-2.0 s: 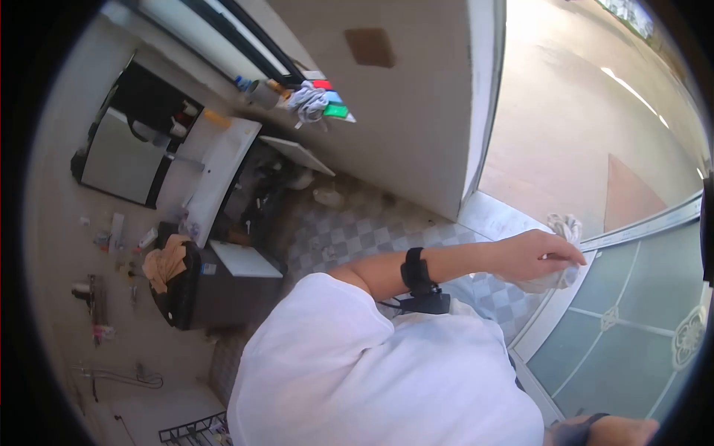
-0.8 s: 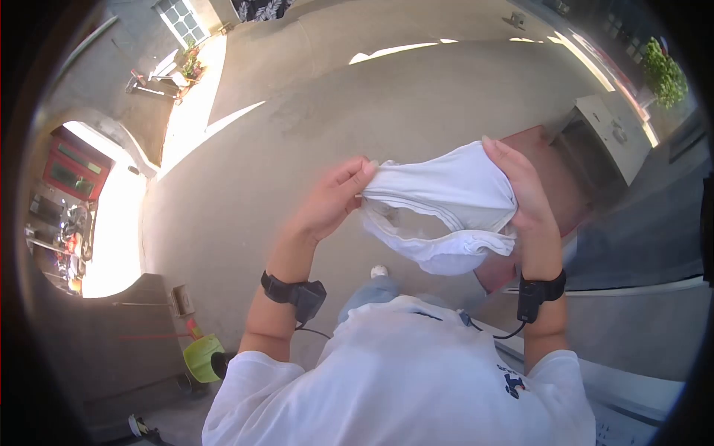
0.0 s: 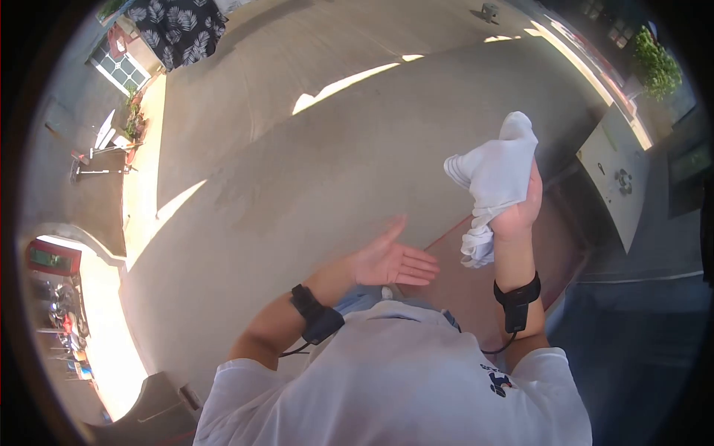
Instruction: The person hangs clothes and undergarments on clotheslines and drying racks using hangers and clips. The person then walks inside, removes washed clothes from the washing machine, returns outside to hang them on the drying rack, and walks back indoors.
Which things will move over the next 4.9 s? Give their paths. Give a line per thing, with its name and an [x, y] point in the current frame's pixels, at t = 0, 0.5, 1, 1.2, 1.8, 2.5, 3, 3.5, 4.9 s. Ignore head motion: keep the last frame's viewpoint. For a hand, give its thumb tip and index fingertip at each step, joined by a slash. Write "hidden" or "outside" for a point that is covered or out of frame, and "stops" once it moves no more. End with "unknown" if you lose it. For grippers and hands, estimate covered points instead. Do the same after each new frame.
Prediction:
white sports bra: [494, 181] [472, 30] outside outside outside outside outside outside outside
left hand: [408, 216]/[432, 254] [438, 35]/[440, 36] outside outside outside outside outside outside outside
right hand: [527, 144]/[517, 128] [526, 34]/[519, 23] outside outside outside outside outside outside outside

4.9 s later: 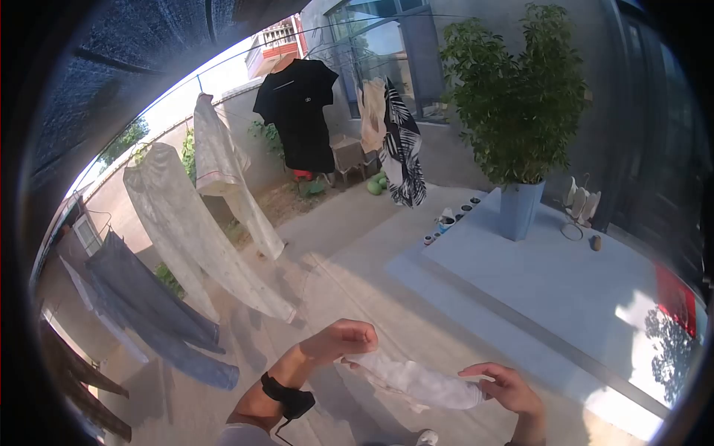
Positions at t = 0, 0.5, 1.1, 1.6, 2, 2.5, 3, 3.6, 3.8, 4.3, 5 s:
white sports bra: [418, 381] [423, 236] [403, 138] [353, 126] [347, 121] [361, 111] [358, 105] [360, 104] [361, 102] [357, 104] [352, 110]
left hand: [374, 344]/[369, 347] [426, 215]/[424, 219] [378, 116]/[378, 128] [336, 85]/[335, 92] [335, 72]/[338, 75] [351, 84]/[353, 86] [351, 88]/[350, 90] [354, 88]/[351, 88] [355, 85]/[353, 86] [349, 77]/[347, 76] [337, 78]/[336, 80]
right hand: [485, 379]/[475, 366] [436, 219]/[435, 206] [393, 127]/[393, 131] [345, 97]/[344, 97] [343, 84]/[341, 80] [348, 79]/[347, 81] [353, 76]/[351, 79] [355, 74]/[354, 77] [356, 75]/[357, 79] [358, 75]/[352, 78] [365, 115]/[354, 114]

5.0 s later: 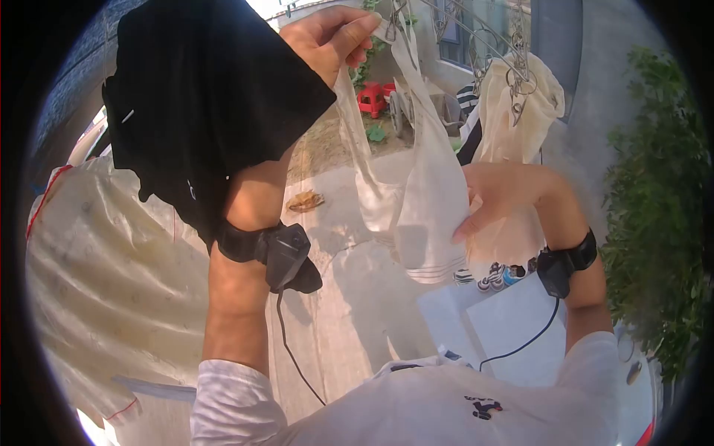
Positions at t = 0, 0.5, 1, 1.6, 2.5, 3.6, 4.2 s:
white sports bra: [413, 201] [399, 224] [363, 224] [456, 188] [458, 234] [450, 216] [440, 211]
left hand: [375, 21]/[373, 27] [436, 190]/[422, 145] [270, 167]/[290, 166] [470, 154]/[450, 162] [552, 78]/[520, 74] [477, 106]/[469, 102] [484, 74]/[478, 66]
right hand: [460, 229]/[424, 189] [429, 226]/[411, 181] [473, 221]/[457, 210] [483, 109]/[449, 118] [540, 108]/[529, 124] [512, 62]/[495, 68] [503, 72]/[495, 72]

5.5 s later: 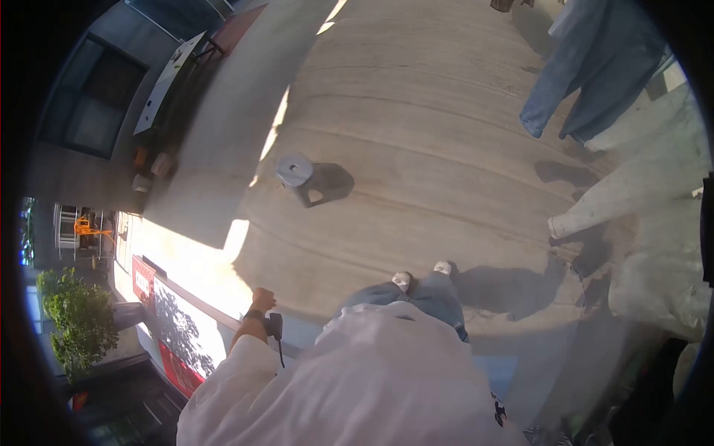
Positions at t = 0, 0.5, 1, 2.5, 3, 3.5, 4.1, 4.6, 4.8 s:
left hand: [274, 290]/[275, 291] [299, 177]/[302, 179] [310, 159]/[310, 163] [261, 8]/[261, 9] [256, 11]/[257, 12] outside/[249, 0] outside outside outside
right hand: [465, 370]/[465, 368] [490, 150]/[489, 151] [384, 42]/[382, 45] [345, 6]/[346, 8] outside outside outside outside outside

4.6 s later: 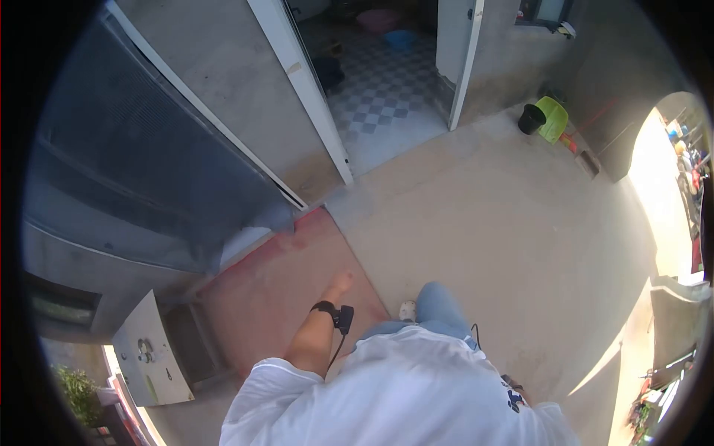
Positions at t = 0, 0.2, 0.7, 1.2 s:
left hand: [351, 277]/[353, 275] [385, 191]/[388, 189] [342, 158]/[345, 162] [353, 57]/[354, 59]
right hand: [493, 376]/[493, 375] [496, 345]/[499, 344] [468, 86]/[463, 86] [445, 71]/[444, 76]

